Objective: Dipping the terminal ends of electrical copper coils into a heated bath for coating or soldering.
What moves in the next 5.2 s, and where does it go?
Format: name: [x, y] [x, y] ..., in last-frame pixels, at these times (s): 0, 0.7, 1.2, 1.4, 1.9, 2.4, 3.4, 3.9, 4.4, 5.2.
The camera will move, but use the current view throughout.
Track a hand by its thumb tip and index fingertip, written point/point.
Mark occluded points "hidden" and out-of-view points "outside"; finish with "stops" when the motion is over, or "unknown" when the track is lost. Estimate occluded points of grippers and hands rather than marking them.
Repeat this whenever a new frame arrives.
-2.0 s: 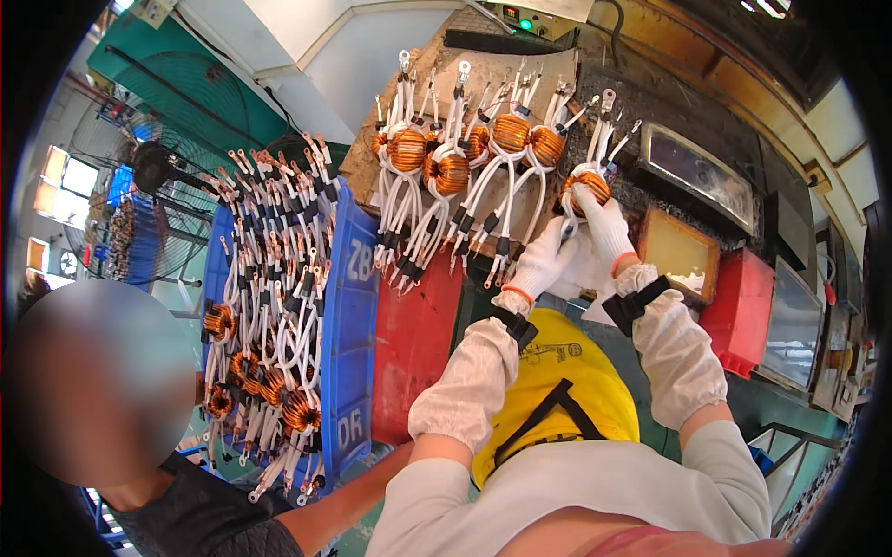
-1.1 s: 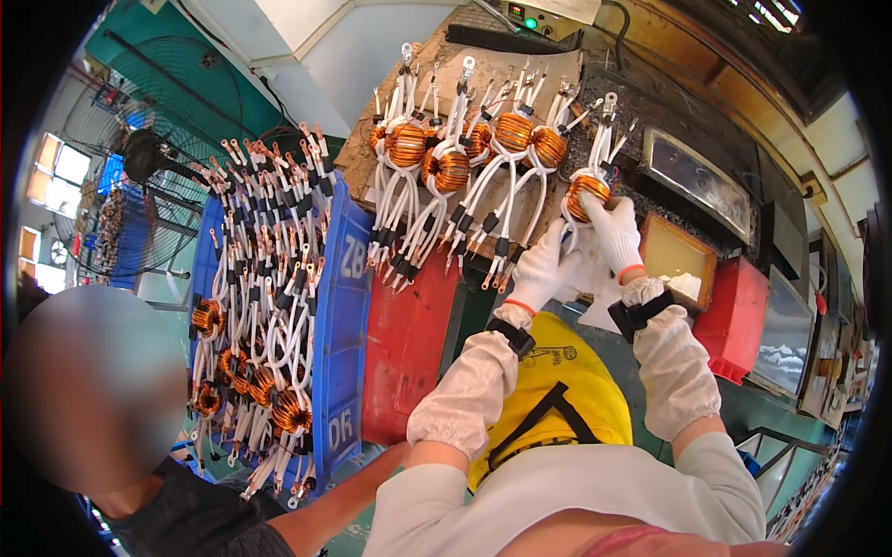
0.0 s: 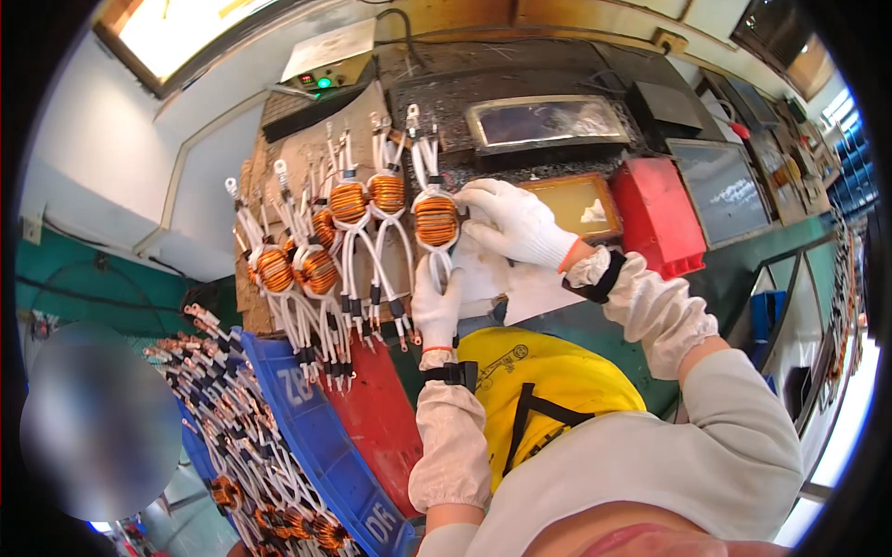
copper coil with white leads: [435, 220] [433, 222] [436, 212] [434, 214] [437, 225] [422, 210] [307, 186] [311, 195] [312, 195] [324, 192]
left hand: [457, 271]/[429, 254] [455, 274]/[417, 255] [463, 223]/[400, 201] [458, 218]/[407, 213] [458, 225]/[415, 227] [448, 215]/[403, 215] [329, 176]/[289, 201] [342, 215]/[281, 204] [320, 237]/[290, 220] [369, 247]/[313, 228]
right hand: [472, 227]/[462, 198] [636, 181]/[638, 181] [637, 180]/[635, 177] [636, 182]/[634, 180] [639, 179]/[637, 177] [636, 179]/[633, 176] [638, 183]/[634, 180] [637, 178]/[634, 176] [636, 176]/[633, 175] [319, 220]/[316, 171]

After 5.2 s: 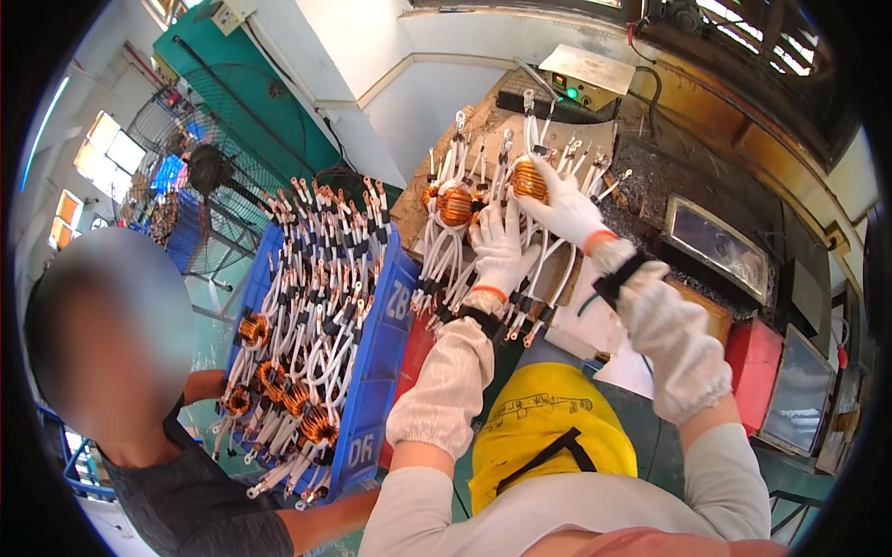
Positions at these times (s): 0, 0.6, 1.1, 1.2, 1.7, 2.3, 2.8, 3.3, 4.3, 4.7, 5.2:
copper coil with white leads: [530, 181] [530, 204] [536, 207] [539, 201] [522, 215] [525, 220] [531, 220] [529, 222] [502, 222] [524, 219] [528, 218]
thin metal scraper blade: hidden hidden hidden hidden hidden hidden hidden hidden [777, 342] [786, 335] [750, 273]
left hand: [535, 247]/[505, 201] [504, 234]/[477, 204] [502, 228]/[486, 202] [503, 225]/[487, 199] [510, 229]/[494, 203] [516, 237]/[506, 218] [531, 238]/[509, 216] [530, 241]/[508, 216] [515, 240]/[495, 216] [529, 238]/[505, 215] [528, 238]/[506, 215]
right hand: [524, 200]/[541, 162] [520, 212]/[539, 179] [522, 209]/[546, 179] [528, 204]/[548, 178] [515, 227]/[534, 192] [514, 235]/[534, 193] [571, 275]/[570, 248] [712, 313]/[709, 301] [790, 356]/[793, 353] [798, 339]/[794, 348] [759, 194]/[760, 183]

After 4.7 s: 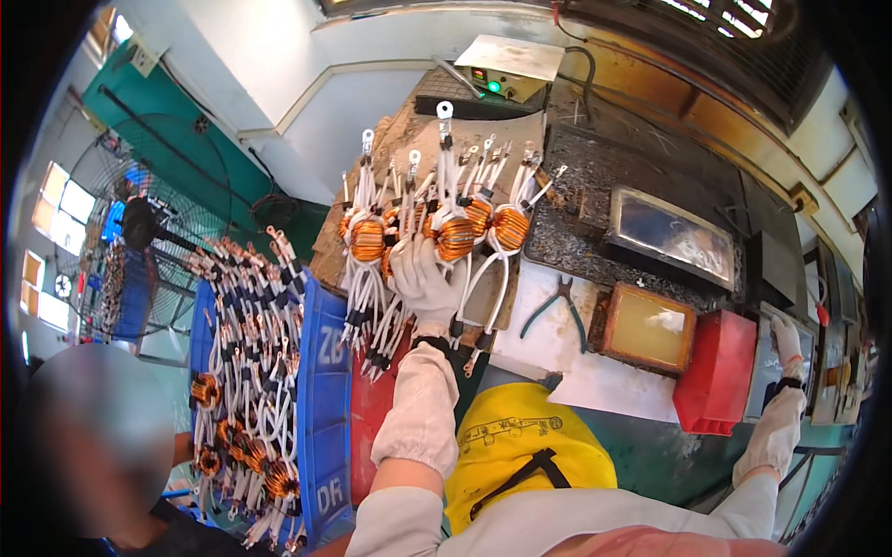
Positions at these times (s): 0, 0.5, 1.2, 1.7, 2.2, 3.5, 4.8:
thin metal scraper blade: [761, 312] [715, 262] [473, 111] [479, 114] [480, 115] [476, 115] [451, 126]
right hand: [775, 315]/[771, 324] [723, 185]/[724, 172] [522, 129]/[514, 113] [528, 139]/[524, 124] [532, 140]/[527, 129] [522, 143]/[519, 128] [497, 170]/[486, 157]

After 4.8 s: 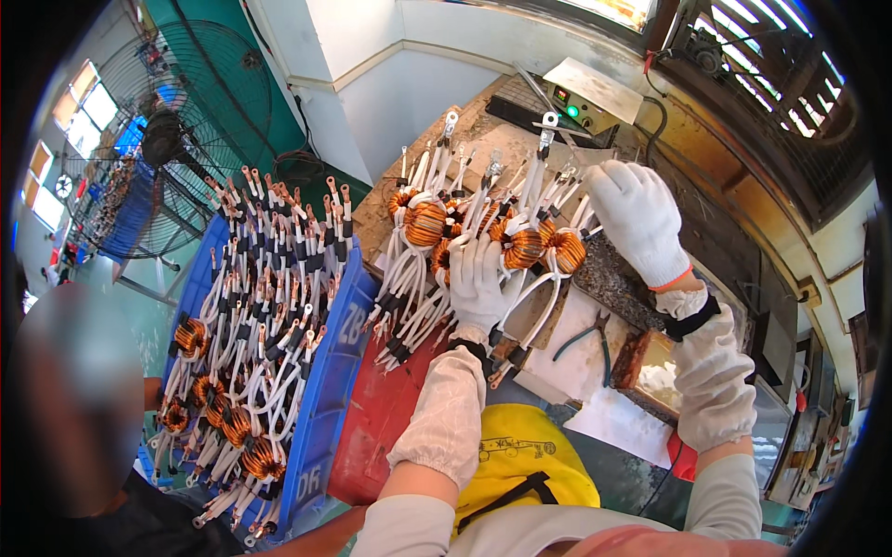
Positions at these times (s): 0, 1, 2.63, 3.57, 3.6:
thin metal scraper blade: [569, 139] [793, 331] hidden hidden hidden
left hand: [517, 269]/[494, 244] [508, 266]/[479, 234] [506, 287]/[480, 240] [477, 340]/[468, 320] [468, 354]/[462, 341]
right hand: [598, 195]/[594, 181] [811, 336]/[812, 337] [724, 397]/[723, 389] stops

